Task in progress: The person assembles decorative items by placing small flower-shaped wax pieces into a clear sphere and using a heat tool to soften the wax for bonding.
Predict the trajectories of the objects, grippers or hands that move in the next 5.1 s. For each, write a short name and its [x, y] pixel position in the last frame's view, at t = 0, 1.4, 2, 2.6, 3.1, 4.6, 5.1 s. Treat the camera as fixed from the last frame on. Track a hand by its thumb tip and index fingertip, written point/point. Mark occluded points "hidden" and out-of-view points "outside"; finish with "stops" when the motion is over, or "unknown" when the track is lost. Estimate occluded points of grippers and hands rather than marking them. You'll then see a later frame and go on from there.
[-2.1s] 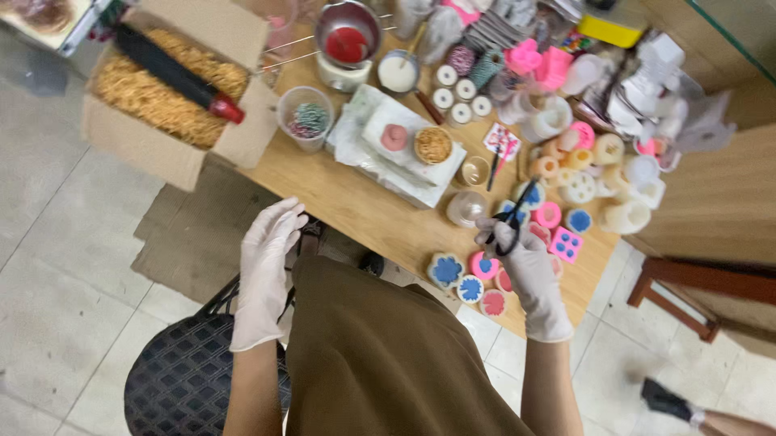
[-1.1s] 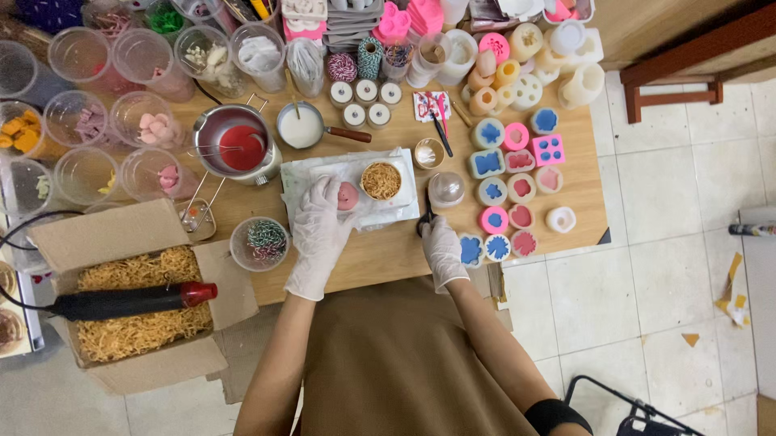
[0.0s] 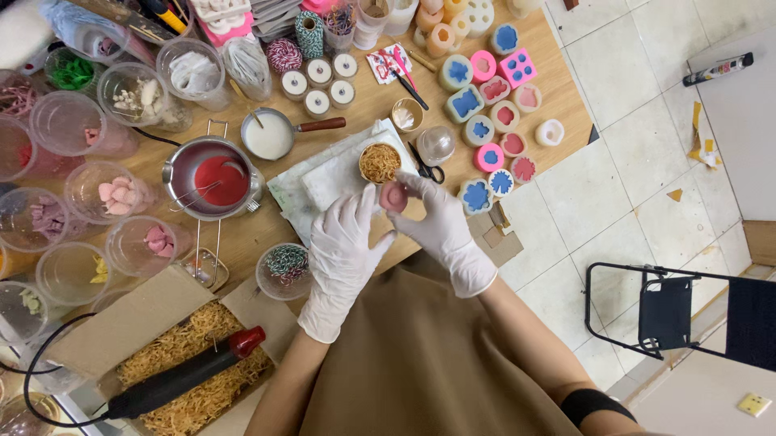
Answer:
pink wax flower: [393, 196] [393, 169] [392, 167] [400, 163] [398, 158] [393, 163] [393, 164]
round gold base with paper shreds: [380, 162] [380, 162] [393, 167] [400, 166] [398, 160] [393, 165] [393, 166]
left hand: [390, 235]/[367, 185] [380, 236]/[352, 200] [397, 207]/[373, 172] [400, 204]/[376, 169] [395, 209]/[362, 184] [407, 185]/[374, 148] [403, 185]/[372, 150]
right hand: [390, 215]/[401, 173] [402, 185]/[385, 147] [406, 177]/[393, 151] [422, 101]/[419, 94] [385, 29]/[389, 20] [408, 178]/[404, 165] [398, 182]/[394, 168]

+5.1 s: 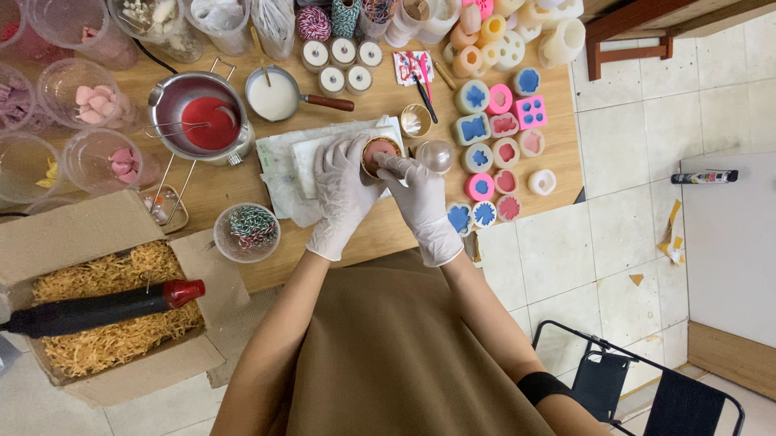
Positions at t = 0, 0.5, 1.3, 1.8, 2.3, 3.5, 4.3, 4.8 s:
pink wax flower: [381, 155] [380, 155] [365, 156] [363, 155] [361, 154] [336, 156] stops
round gold base with paper shreds: [381, 157] [380, 157] [365, 159] [363, 157] [361, 157] [339, 158] stops
clear plastic dome lid: [434, 156] [434, 156] [440, 158] [404, 160] [362, 152] [334, 156] stops
left hand: [386, 180]/[365, 136] [388, 179]/[366, 135] [383, 177]/[349, 135] [381, 179]/[347, 136] [364, 170]/[341, 132] [340, 186]/[295, 147] [243, 309]/[211, 284] [212, 301]/[168, 279]
right hand: [381, 174]/[381, 160] [386, 173]/[393, 153] [441, 168]/[448, 133] [396, 183]/[400, 133] [364, 179]/[360, 126] [303, 183]/[284, 132] [233, 202]/[241, 199] [225, 214]/[226, 208]

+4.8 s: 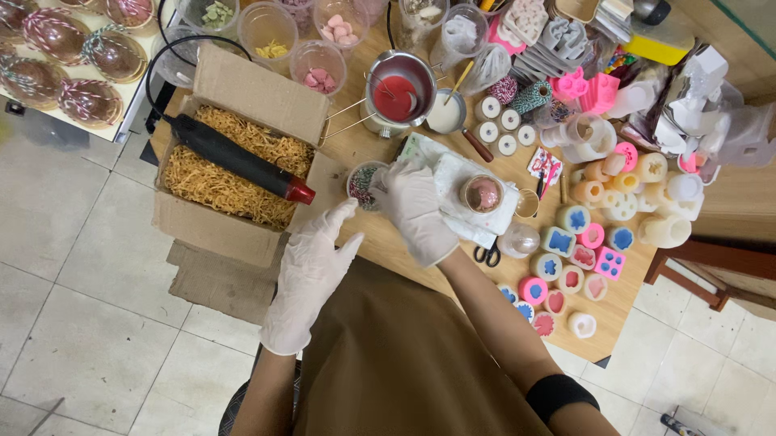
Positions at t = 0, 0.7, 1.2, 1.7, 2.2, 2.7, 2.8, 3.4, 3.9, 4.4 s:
green and white twine piece: hidden [438, 142] [545, 126] [649, 195] [546, 211] [436, 127] [400, 135] [381, 118] [435, 147] [477, 213]
left hand: [360, 235]/[351, 198] [387, 188]/[388, 181] [402, 158]/[427, 164] [564, 220]/[560, 254] [442, 229]/[424, 244] [274, 243]/[280, 264] [244, 256]/[259, 270] [215, 239]/[223, 259] [290, 244]/[295, 253] [376, 247]/[376, 258]
right hand: [385, 184]/[390, 181] [490, 112]/[493, 105] outside/[773, 81] outside [662, 195]/[650, 182] outside outside outside outside [648, 121]/[636, 129]

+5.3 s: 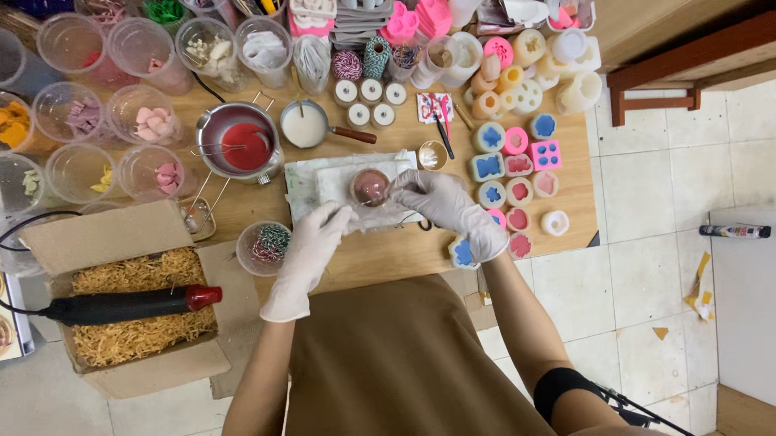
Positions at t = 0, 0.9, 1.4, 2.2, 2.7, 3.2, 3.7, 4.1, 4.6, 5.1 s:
pink wax flower: [370, 187] [366, 190] [369, 192] [387, 212] [350, 165] [343, 153] [352, 152] [357, 159] [346, 175] [340, 180]
round gold base with paper shreds: [370, 188] [366, 192] [369, 195] [388, 213] [351, 166] [343, 153] [351, 153] [357, 160] [346, 176] [339, 182]
clear plastic dome lid: [370, 185] [366, 190] [369, 193] [387, 212] [350, 165] [343, 152] [351, 152] [357, 159] [346, 175] [340, 180]
green and white twine piece: [378, 211] [402, 217] [398, 213] [389, 204] [349, 205] [352, 200] [349, 192] [354, 196] [357, 220] [361, 219]
left hand: [349, 214]/[356, 224] [371, 196]/[371, 176] [374, 196]/[363, 178] [393, 223]/[391, 202] [350, 164]/[347, 157] [341, 150]/[331, 142] [348, 148]/[341, 135] [359, 159]/[349, 143] [341, 173]/[337, 162] [329, 170]/[336, 165]
right hand: [398, 196]/[393, 194] [385, 192]/[384, 179] [371, 224]/[371, 169] [392, 188]/[386, 181] [366, 206]/[368, 197] [364, 226]/[365, 213] [379, 191]/[378, 172] [360, 202]/[345, 180] [369, 175]/[353, 169] [376, 152]/[371, 173]

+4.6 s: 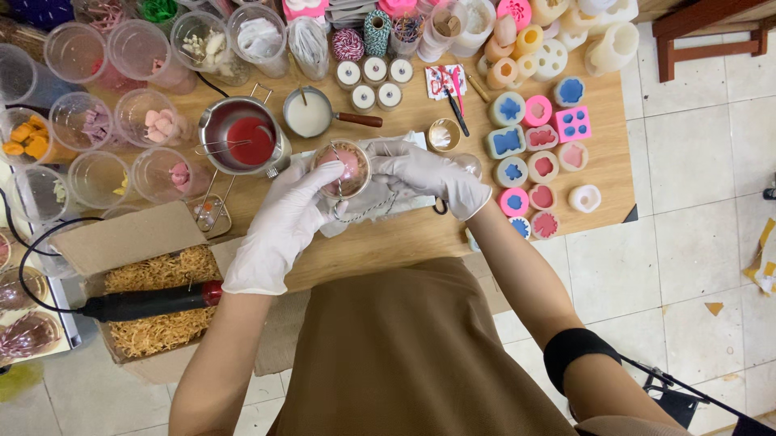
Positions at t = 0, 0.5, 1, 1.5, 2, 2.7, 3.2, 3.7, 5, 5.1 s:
pink wax flower: [342, 168] [335, 174] [360, 184] [355, 180] [355, 184] [355, 182] [356, 186] [350, 180] [348, 184] [344, 185]
round gold base with paper shreds: [342, 170] [335, 176] [360, 185] [355, 181] [355, 185] [355, 183] [356, 187] [349, 181] [348, 185] [344, 186]
clear plastic dome lid: [342, 168] [335, 174] [360, 184] [355, 180] [355, 184] [355, 182] [356, 186] [350, 180] [348, 184] [344, 185]
green and white twine piece: [358, 213] [361, 213] [370, 204] [378, 183] [357, 187] [349, 185] [335, 180] [331, 183] [347, 175] [345, 176]
left hand: [335, 167]/[333, 155] [322, 166]/[332, 158] [362, 179]/[350, 176] [359, 184]/[345, 153] [349, 171]/[350, 165] [339, 166]/[343, 165] [328, 181]/[326, 179] [314, 195]/[300, 192] [316, 155]/[326, 164] [325, 157]/[335, 162]
right hand: [369, 164]/[353, 159] [373, 141]/[370, 163] [370, 173]/[380, 174] [388, 180]/[385, 179] [352, 212]/[353, 158] [362, 201]/[354, 158] [365, 203]/[356, 162] [372, 207]/[360, 150] [356, 204]/[348, 146] [358, 202]/[347, 141]

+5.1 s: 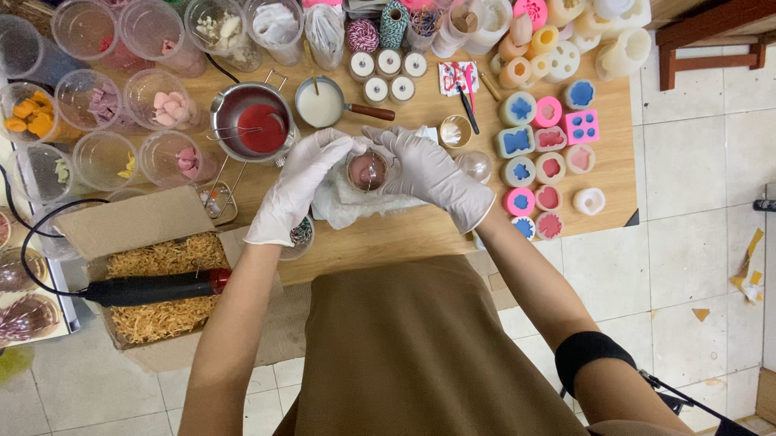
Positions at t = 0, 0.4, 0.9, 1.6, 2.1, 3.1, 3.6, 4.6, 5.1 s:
green and white twine piece: [365, 162] [368, 158] [365, 151] [368, 144] [378, 155] [375, 167] [372, 171] [366, 173] [365, 169]
left hand: [348, 142]/[356, 147] [354, 143]/[364, 139] [387, 169]/[378, 156] [383, 162]/[387, 158] [370, 148]/[371, 140] [353, 192]/[356, 181] [333, 200]/[334, 189] [346, 206]/[340, 195] [364, 196]/[345, 157]
right hand: [375, 190]/[368, 128] [392, 158]/[379, 122] [381, 125]/[360, 122] [386, 138]/[386, 129] [391, 175]/[389, 167] [395, 162]/[395, 161] [409, 154]/[409, 154] [389, 190]/[396, 165] [378, 192]/[390, 162]

